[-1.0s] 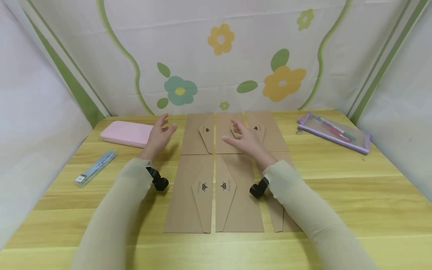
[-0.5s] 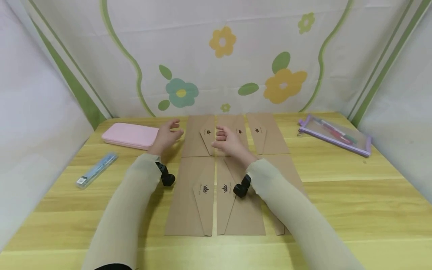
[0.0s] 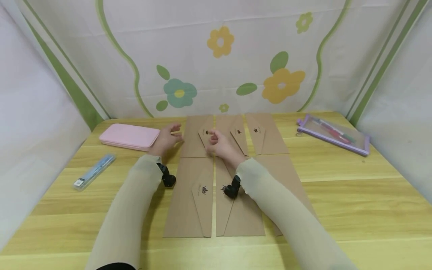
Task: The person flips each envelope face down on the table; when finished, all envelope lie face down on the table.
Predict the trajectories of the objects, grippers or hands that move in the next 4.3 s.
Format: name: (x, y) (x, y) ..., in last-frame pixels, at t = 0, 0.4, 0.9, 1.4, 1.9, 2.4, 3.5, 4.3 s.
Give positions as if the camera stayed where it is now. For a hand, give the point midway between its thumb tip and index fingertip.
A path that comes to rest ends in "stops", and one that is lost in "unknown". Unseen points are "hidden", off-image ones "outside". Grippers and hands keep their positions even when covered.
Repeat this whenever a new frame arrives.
brown kraft envelope: (198, 136) (198, 136) (196, 135) (195, 134) (190, 131) (187, 128) (195, 125) (198, 122)
left hand: (180, 132) (182, 135) (181, 135) (178, 132) (176, 125) (176, 118) (191, 113) (194, 113)
right hand: (207, 141) (208, 144) (207, 145) (206, 144) (201, 144) (194, 145) (195, 137) (192, 132)

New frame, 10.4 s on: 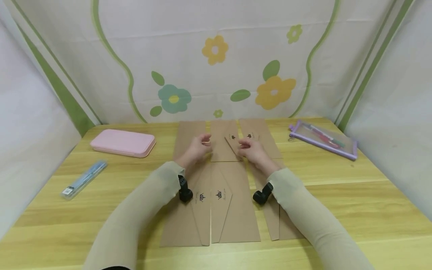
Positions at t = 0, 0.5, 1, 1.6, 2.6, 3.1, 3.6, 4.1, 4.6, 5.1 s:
brown kraft envelope: (226, 140) (226, 140) (224, 140) (223, 137) (215, 131) (218, 130) stops
left hand: (211, 142) (211, 146) (211, 144) (209, 139) (210, 125) (216, 122) (219, 123) (220, 123) stops
right hand: (239, 147) (239, 150) (239, 150) (236, 151) (221, 149) (221, 149) (223, 145) (220, 140) (220, 142) (225, 143)

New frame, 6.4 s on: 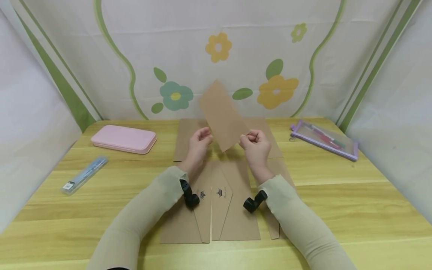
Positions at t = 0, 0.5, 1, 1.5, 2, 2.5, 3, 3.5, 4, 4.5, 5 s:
brown kraft envelope: (223, 116) (225, 118) (225, 122) (227, 132) (226, 136) stops
left hand: (211, 132) (212, 133) (210, 134) (212, 138) (212, 143) (212, 144) (215, 141) (226, 137) (238, 139) (247, 139) (251, 142)
right hand: (245, 136) (245, 138) (240, 141) (239, 147) (238, 150) (238, 152) (238, 151) (248, 147) (270, 143) (282, 140) (284, 142)

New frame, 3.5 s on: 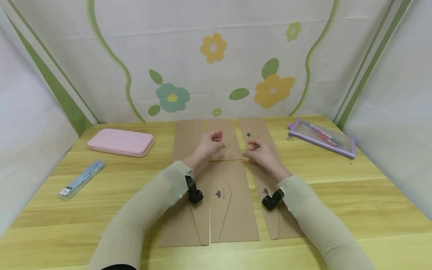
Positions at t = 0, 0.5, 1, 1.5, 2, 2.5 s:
left hand: (223, 138) (235, 139) (245, 140) (248, 142) (249, 142) (246, 139)
right hand: (246, 148) (268, 142) (280, 139) (282, 141) (278, 143) (276, 142)

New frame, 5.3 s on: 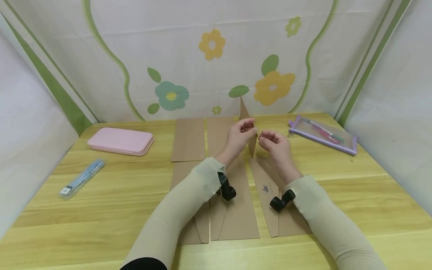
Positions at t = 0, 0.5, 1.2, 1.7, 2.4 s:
brown kraft envelope: (248, 126) (248, 125) (250, 124) (250, 119) (250, 112)
left hand: (257, 124) (257, 124) (258, 124) (247, 128) (237, 126)
right hand: (261, 135) (257, 137) (263, 138) (272, 135) (274, 135)

